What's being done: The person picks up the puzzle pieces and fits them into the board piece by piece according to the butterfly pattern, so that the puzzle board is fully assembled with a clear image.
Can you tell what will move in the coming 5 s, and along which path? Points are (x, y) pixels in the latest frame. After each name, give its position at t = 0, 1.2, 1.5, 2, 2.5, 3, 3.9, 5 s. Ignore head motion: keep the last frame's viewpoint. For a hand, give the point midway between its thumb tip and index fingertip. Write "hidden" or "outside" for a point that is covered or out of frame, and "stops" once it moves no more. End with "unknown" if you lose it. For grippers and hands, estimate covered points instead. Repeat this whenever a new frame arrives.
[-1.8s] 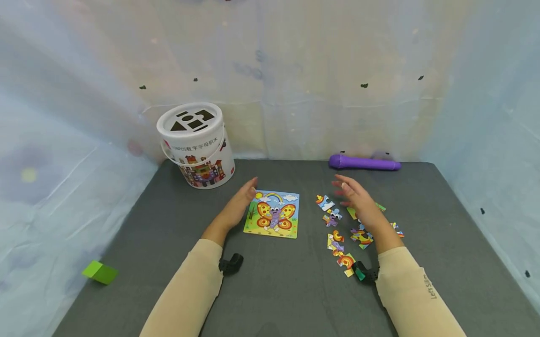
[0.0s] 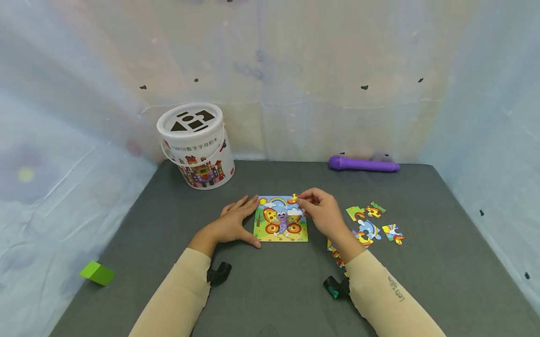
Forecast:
cloud and wing puzzle piece: (294, 204) (271, 204) (270, 205) (270, 205) (271, 203) (272, 204) (295, 202) (294, 202)
right hand: (294, 201) (271, 226) (271, 226) (267, 223) (272, 209) (276, 213) (282, 225) (287, 213)

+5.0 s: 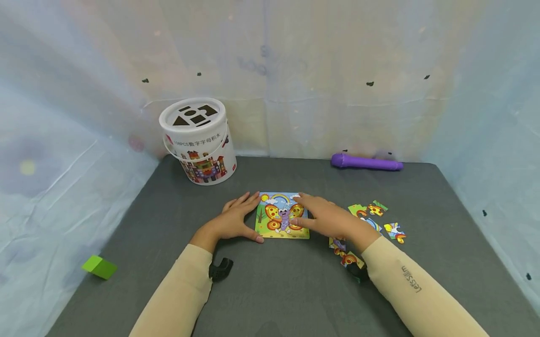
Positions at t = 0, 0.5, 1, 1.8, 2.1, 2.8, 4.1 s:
sun corner puzzle piece: (395, 232) (395, 232) (395, 232) (395, 231) (399, 231) (351, 213) (280, 204)
right hand: (289, 210) (329, 188) (388, 190) (390, 231) (393, 231) (350, 210) (278, 208)

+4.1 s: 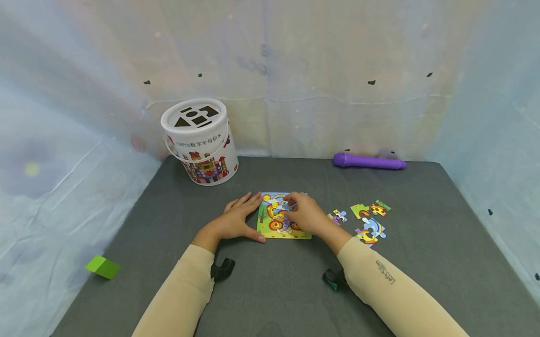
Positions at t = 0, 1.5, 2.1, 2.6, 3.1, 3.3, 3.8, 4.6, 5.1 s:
sun corner puzzle piece: (282, 204) (270, 202) stops
right hand: (279, 208) (257, 211) (301, 180) (343, 187) (346, 196) (357, 192) (387, 190) (380, 206) (375, 200)

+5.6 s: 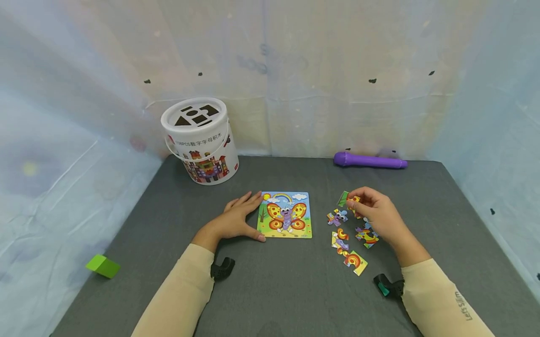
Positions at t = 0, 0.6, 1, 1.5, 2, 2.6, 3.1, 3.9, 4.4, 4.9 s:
tree and wing puzzle piece: (349, 200) (300, 218) (275, 216) (272, 213) (269, 212) stops
right hand: (345, 201) (303, 218) (281, 215) (274, 211) (265, 227) (262, 228) (265, 228) (262, 229) (263, 230) (264, 221)

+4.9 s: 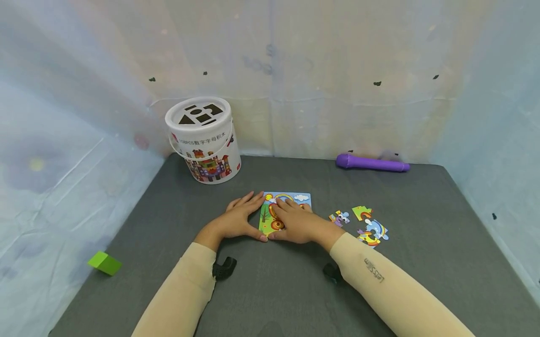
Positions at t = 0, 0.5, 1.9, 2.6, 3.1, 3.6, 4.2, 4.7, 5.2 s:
green corner puzzle piece: (362, 213) (362, 213) (362, 213) (362, 213) (362, 213) (363, 212) (365, 209) (364, 201) (352, 200)
right hand: (266, 221) (266, 225) (268, 217) (327, 190) (376, 185) (362, 205) (361, 205) (362, 198) (343, 198)

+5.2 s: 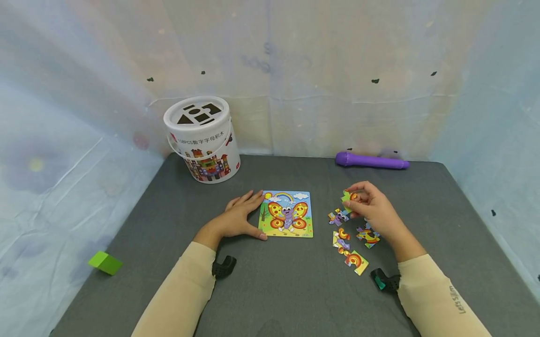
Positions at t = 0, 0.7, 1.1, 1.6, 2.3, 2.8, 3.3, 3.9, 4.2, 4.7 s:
green corner puzzle piece: (351, 198) (310, 218) (301, 212) (300, 211) (300, 211) (300, 212) (299, 210) (301, 209) (298, 213) (298, 221)
right hand: (342, 197) (309, 213) (300, 208) (296, 222) (292, 233) (292, 234) (294, 213) (296, 211) (295, 216) (297, 225)

